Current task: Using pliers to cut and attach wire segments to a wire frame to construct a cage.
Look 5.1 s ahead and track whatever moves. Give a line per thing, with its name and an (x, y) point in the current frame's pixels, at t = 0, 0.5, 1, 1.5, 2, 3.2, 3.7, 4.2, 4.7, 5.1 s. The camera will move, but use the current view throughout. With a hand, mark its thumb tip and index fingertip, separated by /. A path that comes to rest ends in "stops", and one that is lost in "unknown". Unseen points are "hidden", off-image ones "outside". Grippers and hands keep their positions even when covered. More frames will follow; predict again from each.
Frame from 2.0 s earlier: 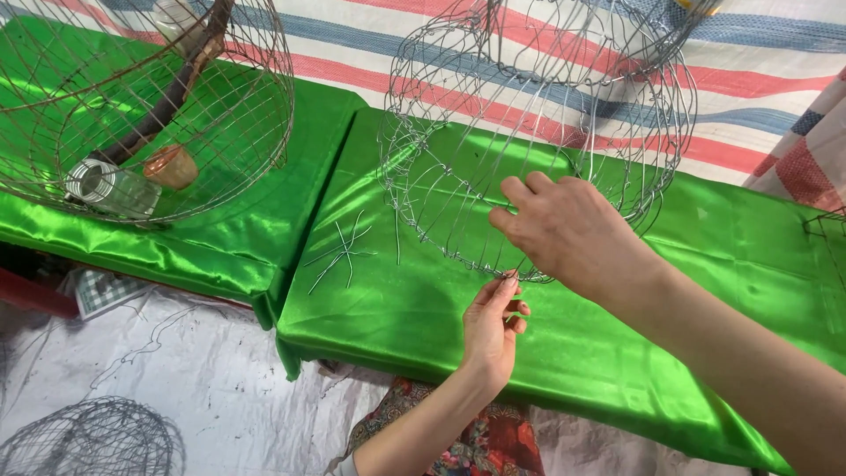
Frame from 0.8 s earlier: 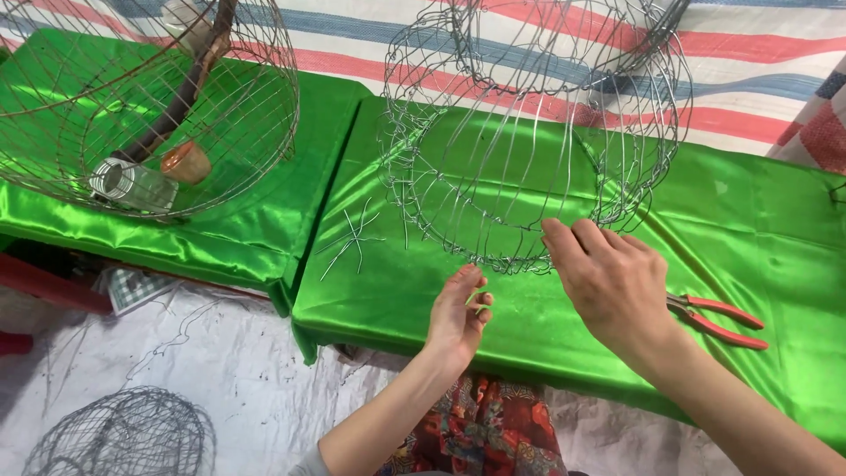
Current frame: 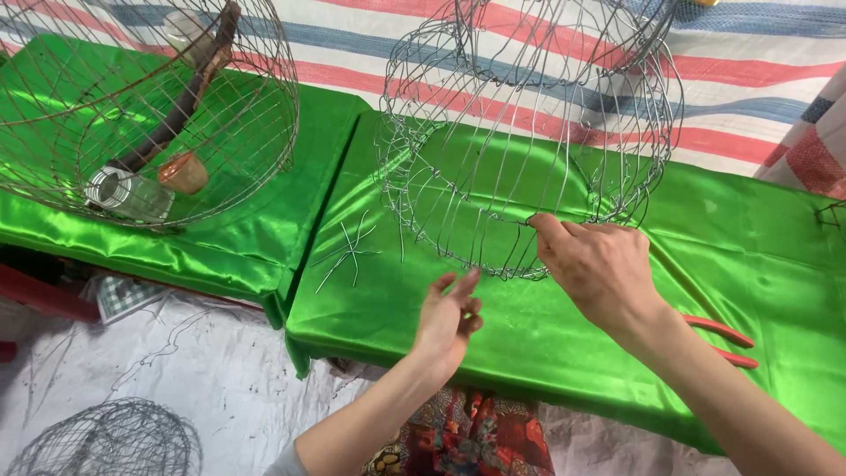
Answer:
red-handled pliers: (716, 338) (716, 338) (716, 338) (716, 338) (716, 338) (681, 332) (593, 377) (547, 343) (579, 308) (594, 301)
left hand: (474, 276)/(453, 278) (491, 204)/(491, 192) (468, 203)/(484, 200) (480, 198)/(490, 208) (478, 225)/(492, 229) (489, 220)/(490, 239) (492, 226)/(492, 244) stops
right hand: (553, 237)/(558, 246) (559, 222)/(567, 233) (551, 224)/(560, 230) (558, 224)/(559, 228) (564, 241)/(560, 249) (706, 346)/(709, 320) (606, 398)/(583, 364) (503, 346)/(480, 299) (509, 334)/(485, 293) (519, 330)/(493, 298)

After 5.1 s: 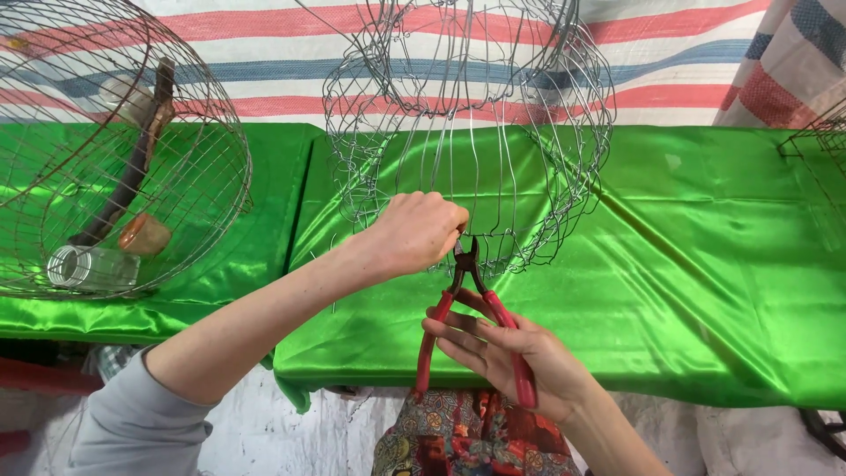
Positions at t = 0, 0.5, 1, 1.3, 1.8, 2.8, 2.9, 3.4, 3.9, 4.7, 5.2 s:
red-handled pliers: (469, 307) (475, 306) (478, 309) (480, 308) (484, 310) (457, 325) (455, 321) (452, 322) (453, 320) (488, 313) (520, 290)
left hand: (449, 226)/(446, 239) (451, 228)/(447, 240) (451, 228)/(445, 241) (453, 229)/(448, 240) (453, 232)/(448, 238) (453, 232)/(451, 235) (451, 233)/(452, 236) (450, 229)/(459, 236) (452, 232)/(452, 238) (451, 241)/(462, 245) (438, 241)/(461, 249)
right hand: (476, 328)/(449, 301) (478, 321)/(454, 299) (478, 310)/(463, 310) (481, 313)/(465, 310) (482, 315)/(481, 318) (451, 332)/(436, 310) (451, 327)/(436, 303) (441, 337)/(451, 289) (447, 319)/(428, 318) (486, 317)/(458, 308) (528, 296)/(501, 299)

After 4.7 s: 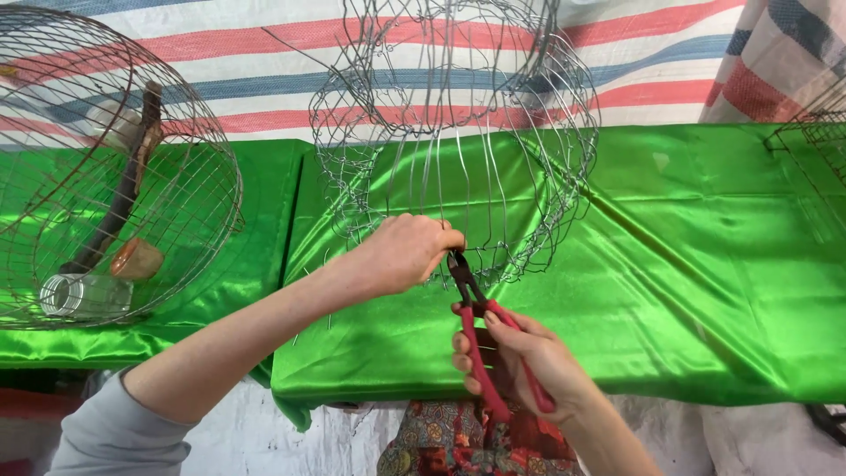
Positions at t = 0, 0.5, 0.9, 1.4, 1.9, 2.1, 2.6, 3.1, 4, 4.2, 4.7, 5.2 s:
red-handled pliers: (484, 321) (518, 303) (505, 317) (464, 340) (460, 328) (462, 329) (464, 321) (464, 319) (453, 323) stops
left hand: (446, 250)/(457, 252) (433, 250)/(457, 257) (442, 248)/(445, 260) (446, 244)/(449, 254) (448, 245)/(449, 251) (448, 245)/(443, 256) (448, 249)/(439, 264) (454, 251)/(436, 266) (459, 240)/(442, 265) (464, 241)/(434, 259) (467, 237)/(439, 262) (468, 234)/(438, 260)
right hand: (483, 324)/(456, 316) (525, 300)/(498, 304) (509, 319)/(482, 315) (468, 355)/(448, 323) (459, 355)/(441, 321) (467, 362)/(444, 325) (468, 336)/(462, 327) (470, 315)/(447, 316) (452, 320)/(445, 315) (453, 307)/(439, 302) (454, 306)/(447, 311) (455, 308)/(445, 313)

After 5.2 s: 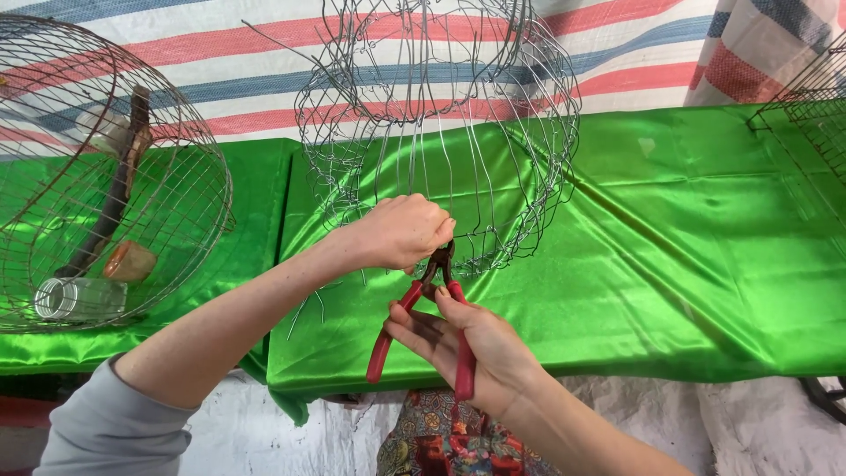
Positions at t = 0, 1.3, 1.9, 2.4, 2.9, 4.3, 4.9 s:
red-handled pliers: (431, 305) (435, 303) (433, 303) (429, 301) (429, 302) (440, 301) (449, 299)

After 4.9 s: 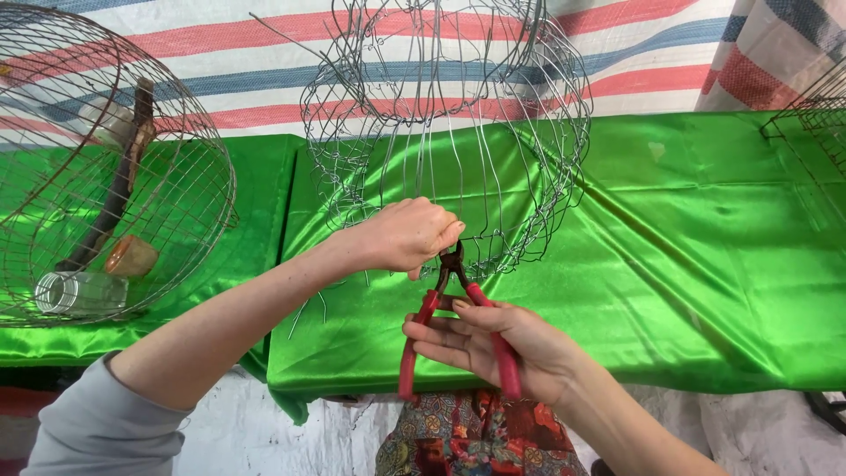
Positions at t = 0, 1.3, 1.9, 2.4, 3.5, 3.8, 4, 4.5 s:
red-handled pliers: (455, 307) (458, 305) (507, 320) (562, 316) (660, 277) (653, 269) stops
left hand: (464, 229)/(432, 253) (462, 233)/(431, 256) (456, 228)/(431, 249) (413, 227)/(407, 228) (278, 206)/(281, 197) (250, 146)/(255, 128) (256, 112)/(252, 112) (283, 92)/(296, 105)
right hand: (452, 306)/(434, 306) (462, 298)/(449, 302) (510, 353)/(491, 326) (562, 351)/(559, 323) (651, 284)/(670, 235) (677, 98)/(655, 105) (658, 80)/(640, 94) (619, 52)/(589, 71)

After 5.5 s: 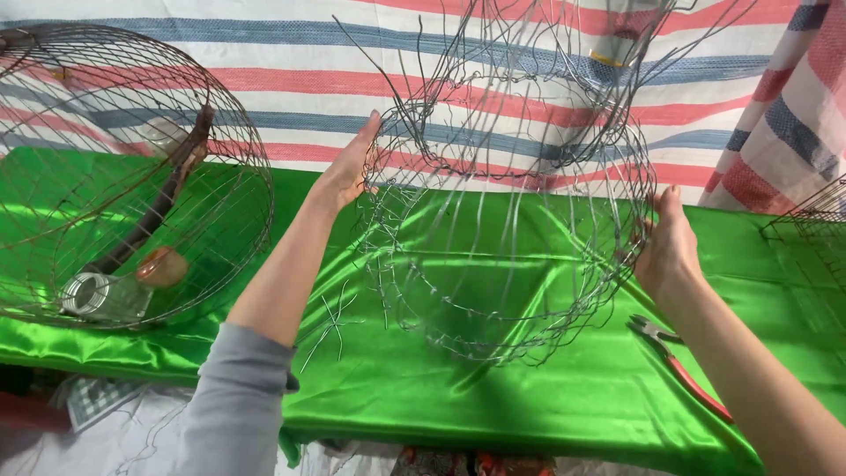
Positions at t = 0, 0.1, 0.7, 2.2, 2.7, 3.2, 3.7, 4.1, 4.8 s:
silver wire cage frame: (509, 198) (509, 197) (511, 225) (508, 198) (503, 205) (503, 205) (506, 201) (510, 201) (521, 200)
left hand: (378, 113)/(368, 122) (387, 110)/(371, 121) (362, 125)/(357, 134) (371, 153)/(372, 172) (379, 149)/(385, 135) (396, 203)/(392, 164) (393, 205)/(384, 182) (388, 199)/(383, 182) (398, 159)/(404, 144)
right hand: (672, 190)/(650, 196) (677, 201)/(658, 204) (681, 246)/(667, 231) (672, 184)/(650, 191) (622, 158)/(621, 144) (625, 162)/(622, 149) (612, 218)/(632, 183) (628, 219)/(639, 182) (659, 243)/(663, 191)

